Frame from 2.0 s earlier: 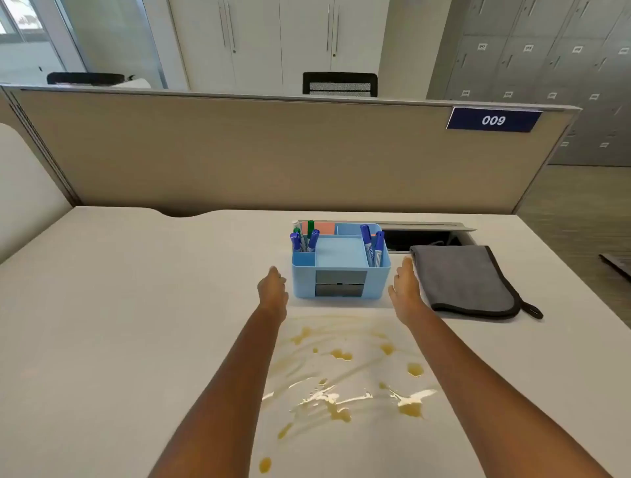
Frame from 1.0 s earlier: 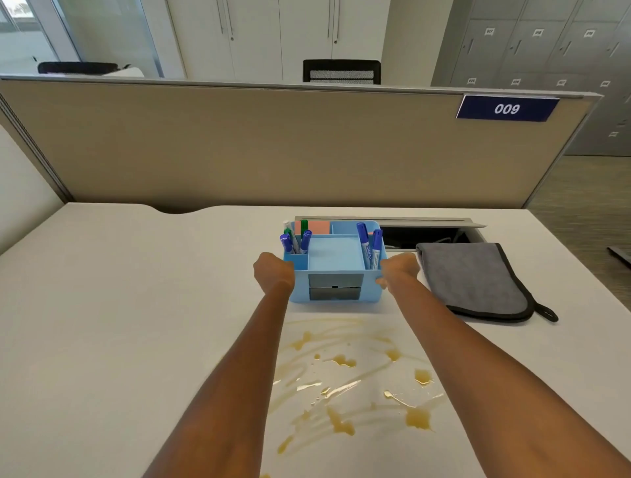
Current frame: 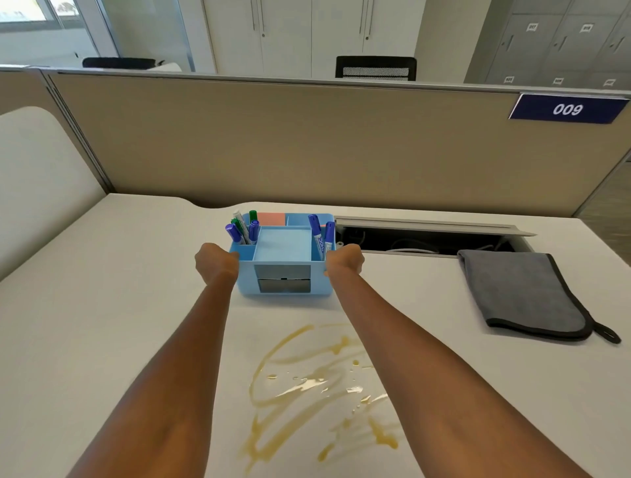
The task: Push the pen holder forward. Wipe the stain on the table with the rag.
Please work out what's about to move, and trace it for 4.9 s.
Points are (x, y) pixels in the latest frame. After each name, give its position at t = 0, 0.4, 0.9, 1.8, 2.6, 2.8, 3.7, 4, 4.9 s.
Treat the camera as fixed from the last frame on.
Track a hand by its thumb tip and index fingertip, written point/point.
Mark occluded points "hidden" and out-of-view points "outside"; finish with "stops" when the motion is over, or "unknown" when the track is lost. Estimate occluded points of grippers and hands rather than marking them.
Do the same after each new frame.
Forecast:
gray rag with black trim: (524, 294) (524, 294) (524, 294) (524, 284) (407, 370) (402, 371) (428, 360) (356, 353) (389, 388)
left hand: (235, 253)/(222, 257) (232, 259)/(226, 266) (248, 323)/(240, 301) (245, 336)/(241, 314) (245, 348)/(242, 322) (244, 346)/(242, 323) (244, 346)/(240, 322) (245, 347)/(241, 322) (240, 347)/(240, 325)
right hand: (322, 247)/(335, 252) (324, 252)/(332, 258) (462, 314)/(475, 304) (561, 258)/(566, 270) (373, 416)/(365, 369) (379, 376)/(408, 338) (395, 342)/(413, 321) (323, 361)/(331, 364) (353, 384)/(363, 381)

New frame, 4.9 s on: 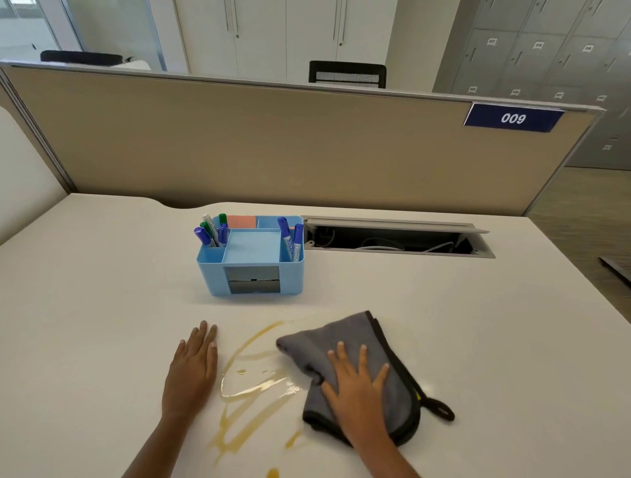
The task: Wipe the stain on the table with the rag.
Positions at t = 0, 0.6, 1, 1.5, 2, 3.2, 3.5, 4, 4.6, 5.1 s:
gray rag with black trim: (355, 376) (378, 416) (457, 375) (321, 352) (436, 353) (333, 403) (336, 390) (332, 391) (267, 352) (310, 375)
left hand: (210, 344)/(210, 323) (208, 361)/(205, 334) (202, 359)/(194, 336) (204, 358)/(196, 341) (205, 358)/(195, 335) (201, 352)/(193, 333) (276, 341)/(262, 317) (370, 429)/(339, 356) (296, 368)/(284, 343) (320, 428)/(320, 396)
right hand: (320, 374)/(331, 372) (338, 432)/(349, 386) (416, 360)/(433, 337) (292, 363)/(299, 352) (403, 334)/(419, 313) (298, 424)/(310, 383) (310, 386)/(309, 386) (458, 397)/(442, 388) (464, 409)/(471, 403) (468, 406)/(473, 396)

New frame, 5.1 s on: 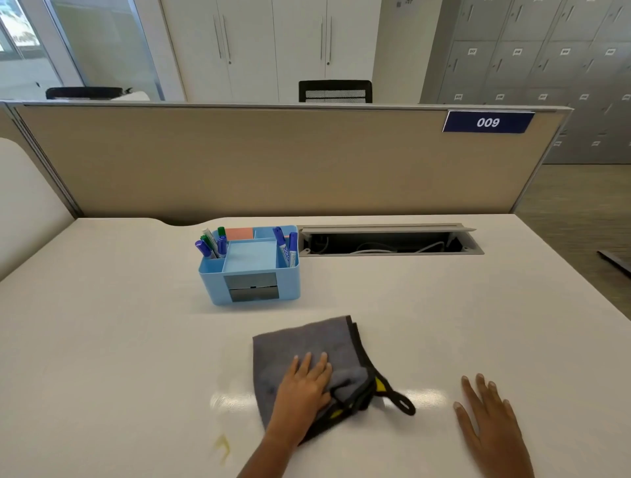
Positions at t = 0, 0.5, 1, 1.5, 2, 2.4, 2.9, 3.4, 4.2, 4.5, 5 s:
gray rag with black trim: (311, 375) (222, 417) (281, 375) (284, 429) (279, 420) (280, 418) (255, 388) (243, 388) (245, 379) (245, 378) (288, 384)
left hand: (322, 424)/(321, 394) (250, 419)/(244, 404) (301, 383)/(296, 391) (332, 447)/(315, 390) (323, 401)/(311, 364) (337, 445)/(319, 384) (294, 356)/(275, 326) (279, 426)/(261, 361) (263, 365)/(247, 328) (248, 349)/(227, 341) (277, 350)/(277, 341)
right hand: (459, 393)/(467, 385) (458, 395)/(468, 396) (458, 397)/(469, 393) (454, 397)/(466, 395) (459, 409)/(465, 389) (458, 409)/(465, 387) (456, 409)/(464, 386) (456, 409)/(464, 387) (455, 410)/(463, 391) (456, 409)/(465, 387) (453, 405)/(464, 388)

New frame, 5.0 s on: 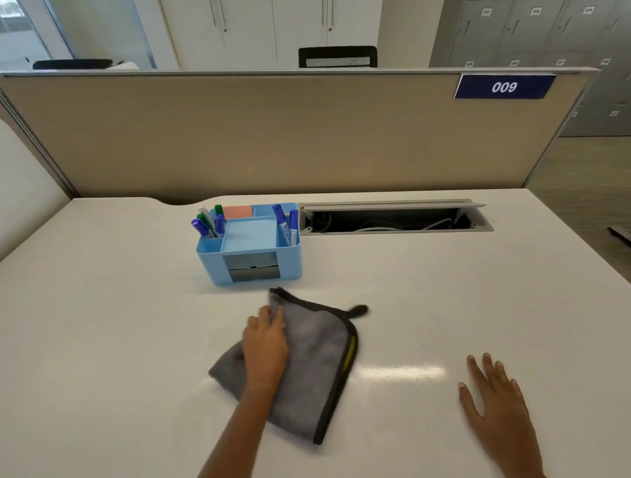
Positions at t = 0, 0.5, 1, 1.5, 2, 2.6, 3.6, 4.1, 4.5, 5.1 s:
gray rag with black trim: (291, 363) (245, 357) (239, 376) (236, 376) (225, 371) (253, 345) (254, 427) (382, 384) (383, 385) (452, 323)
left hand: (278, 330)/(278, 321) (211, 354)/(215, 341) (255, 362)/(228, 362) (284, 368)/(237, 338) (248, 351)/(232, 341) (277, 332)/(262, 321) (285, 422)/(266, 415) (402, 351)/(386, 360) (303, 342)/(298, 337) (217, 337)/(201, 343)
right hand: (458, 383)/(469, 367) (461, 387)/(469, 365) (461, 387)/(469, 366) (460, 389)/(469, 367) (462, 388)/(469, 365) (461, 388)/(470, 363) (465, 386)/(469, 363) (432, 366)/(442, 341) (316, 435)/(351, 362) (400, 339)/(414, 322)

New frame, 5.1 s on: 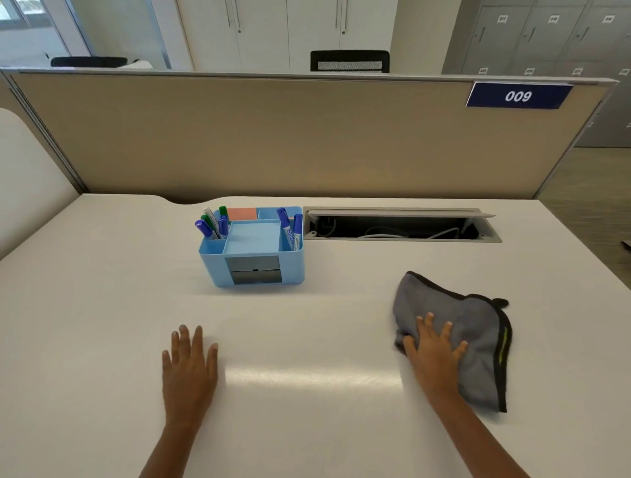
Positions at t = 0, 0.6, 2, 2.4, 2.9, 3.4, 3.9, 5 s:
gray rag with black trim: (456, 337) (390, 304) (460, 367) (375, 411) (374, 411) (381, 395) (462, 382) (406, 421)
left hand: (216, 340)/(199, 344) (211, 355)/(197, 339) (203, 352)/(199, 337) stops
right hand: (402, 351)/(416, 334) (369, 332)/(366, 325) (442, 395)/(430, 359) (330, 453)/(335, 403) (318, 417)/(329, 374) (314, 396)/(324, 334) (406, 342)/(410, 336) (335, 444)/(327, 378)

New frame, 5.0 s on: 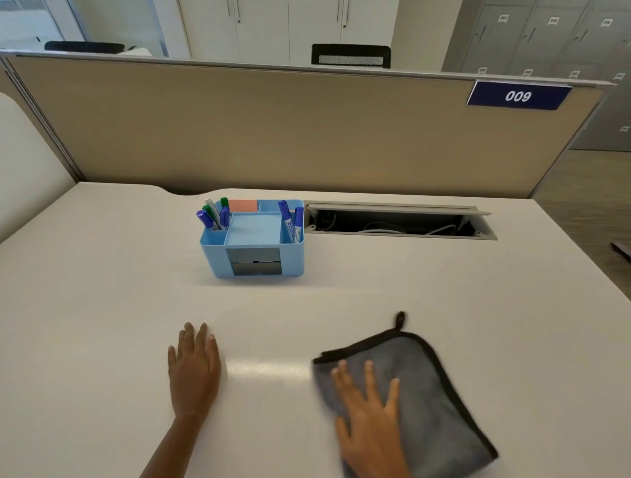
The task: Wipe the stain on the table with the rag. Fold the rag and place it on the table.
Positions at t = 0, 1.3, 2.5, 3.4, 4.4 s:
gray rag with black trim: (402, 409) (311, 393) (384, 352) (391, 350) (467, 267)
left hand: (207, 342)/(201, 327) (201, 340)/(198, 325) (348, 330)/(332, 319) (351, 315)/(342, 311) (435, 255)/(419, 245)
right hand: (333, 431)/(327, 367) (249, 438)/(244, 394) (424, 346)/(444, 337) (418, 341)/(425, 346) (499, 258)/(516, 243)

